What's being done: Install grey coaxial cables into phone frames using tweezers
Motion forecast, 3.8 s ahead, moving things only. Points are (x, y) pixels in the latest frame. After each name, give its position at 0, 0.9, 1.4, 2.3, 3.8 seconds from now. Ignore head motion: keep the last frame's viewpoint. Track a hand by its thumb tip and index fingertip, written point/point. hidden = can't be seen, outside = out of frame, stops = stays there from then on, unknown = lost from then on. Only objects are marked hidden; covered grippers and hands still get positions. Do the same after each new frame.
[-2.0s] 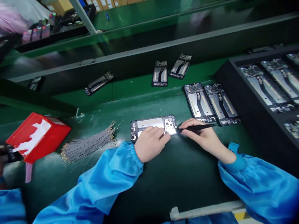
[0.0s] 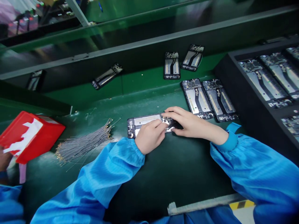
black tweezers: (174, 123) (172, 122) (170, 122) (167, 120) (160, 120)
left hand: (164, 130)/(166, 130) (161, 137)/(167, 135) (157, 135)/(165, 134) (158, 135)/(163, 137) (156, 132)/(157, 134)
right hand: (174, 128)/(161, 116) (173, 128)/(159, 113) (170, 129)/(159, 115) (166, 130)/(158, 114) (163, 130)/(154, 116)

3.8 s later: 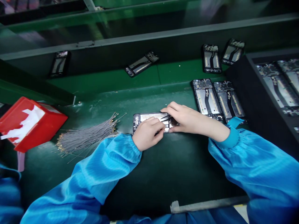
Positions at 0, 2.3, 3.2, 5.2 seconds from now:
black tweezers: (167, 118) outside hidden hidden
open phone frame: (155, 123) outside outside hidden
open phone frame: (142, 64) (156, 64) hidden hidden
open phone frame: (59, 64) (59, 64) (59, 64) (70, 47)
left hand: (163, 130)/(164, 132) (154, 74)/(147, 65) unknown
right hand: (170, 129)/(161, 113) outside (274, 88)/(287, 82) unknown

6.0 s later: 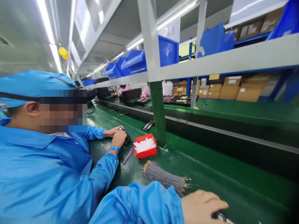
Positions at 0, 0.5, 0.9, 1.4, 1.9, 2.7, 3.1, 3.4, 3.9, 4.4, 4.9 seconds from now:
black tweezers: hidden outside outside outside (237, 217) (241, 220) (242, 223) outside (238, 217) outside outside
open phone frame: (223, 218) outside outside outside outside outside outside outside outside outside outside
left hand: outside (188, 189)/(191, 189) (202, 191)/(205, 194) (210, 204)/(216, 209) (213, 210)/(212, 216) (213, 211)/(212, 217) (213, 212)/(212, 218) (213, 212)/(213, 218) (212, 211)/(213, 217) (214, 215)/(212, 218) (206, 209)/(220, 218)

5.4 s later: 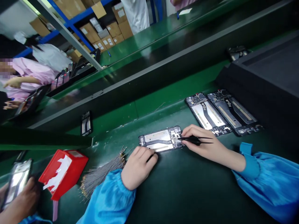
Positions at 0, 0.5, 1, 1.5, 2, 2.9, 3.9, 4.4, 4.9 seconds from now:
black tweezers: (195, 140) (202, 141) (202, 139) (203, 148) (185, 140) (181, 138) (175, 136) (172, 134) (169, 137)
open phone frame: (161, 141) (161, 137) (161, 136) (160, 138) (158, 142) (160, 139) (157, 140) (154, 141) (153, 141)
left hand: (155, 159)/(157, 156) (172, 151)/(173, 152) (172, 151)/(173, 152) (172, 151)/(173, 153) (173, 146)/(176, 146) (175, 154)/(181, 149) (168, 152)/(175, 150) (167, 151)/(173, 152) (167, 152)/(172, 151)
right hand: (185, 141)/(186, 140) (189, 143)/(187, 143) (189, 143)/(187, 142) (189, 148)/(185, 150) (184, 142)/(170, 130) (183, 143)/(167, 128) (181, 143)/(168, 129) (176, 145)/(166, 128) (175, 144)/(162, 132)

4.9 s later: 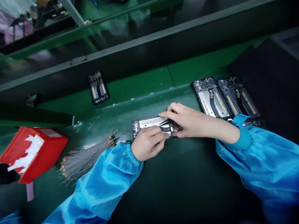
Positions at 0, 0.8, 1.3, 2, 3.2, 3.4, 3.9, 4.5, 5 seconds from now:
black tweezers: (168, 123) (166, 129) (164, 127) (169, 108) (163, 136) (167, 125) (166, 132) stops
open phone frame: (157, 128) (156, 130) (158, 131) (159, 63) stops
open phone frame: (99, 88) (99, 88) (99, 88) (109, 80) (168, 133) (161, 137) (160, 133) stops
left hand: (165, 138)/(170, 138) (162, 133)/(161, 137) (163, 143)/(164, 146) (126, 93)/(123, 88) (147, 134)/(149, 135) (147, 137)/(148, 139) (147, 142)/(147, 146) (149, 142)/(147, 147) (149, 143)/(148, 147)
right hand: (173, 131)/(160, 117) (171, 130)/(169, 123) (172, 130)/(169, 123) (171, 106)/(172, 104) (157, 134)/(160, 133) (156, 127)/(156, 133) (154, 136)/(153, 137) (158, 136)/(155, 136) (158, 136)/(155, 137)

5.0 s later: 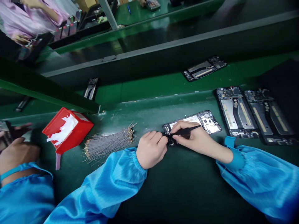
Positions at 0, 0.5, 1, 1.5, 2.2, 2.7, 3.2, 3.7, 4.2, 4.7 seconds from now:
black tweezers: (185, 132) (181, 146) (220, 127) (211, 125) (219, 132) (227, 130) (228, 132) (226, 136) (222, 141) (202, 130)
open phone frame: (192, 128) (195, 128) (196, 140) (188, 135) (178, 127) (181, 126) (182, 126) (181, 125) (181, 127) (183, 131)
left hand: (165, 141)/(162, 145) (164, 142)/(165, 145) (167, 147)/(171, 148) (163, 137)/(166, 139) (184, 138)/(182, 140) (187, 138)/(186, 139) (187, 138)/(186, 139) (187, 138)/(187, 139) (188, 137)/(187, 137) (185, 132)/(186, 134)
right hand: (176, 136)/(173, 135) (175, 143)/(173, 147) (209, 126)/(207, 126) (203, 125)/(202, 121) (206, 132)/(204, 129) (212, 131)/(211, 130) (213, 134)/(211, 133) (211, 137)/(209, 135) (209, 140)/(205, 141) (200, 133)/(188, 119)

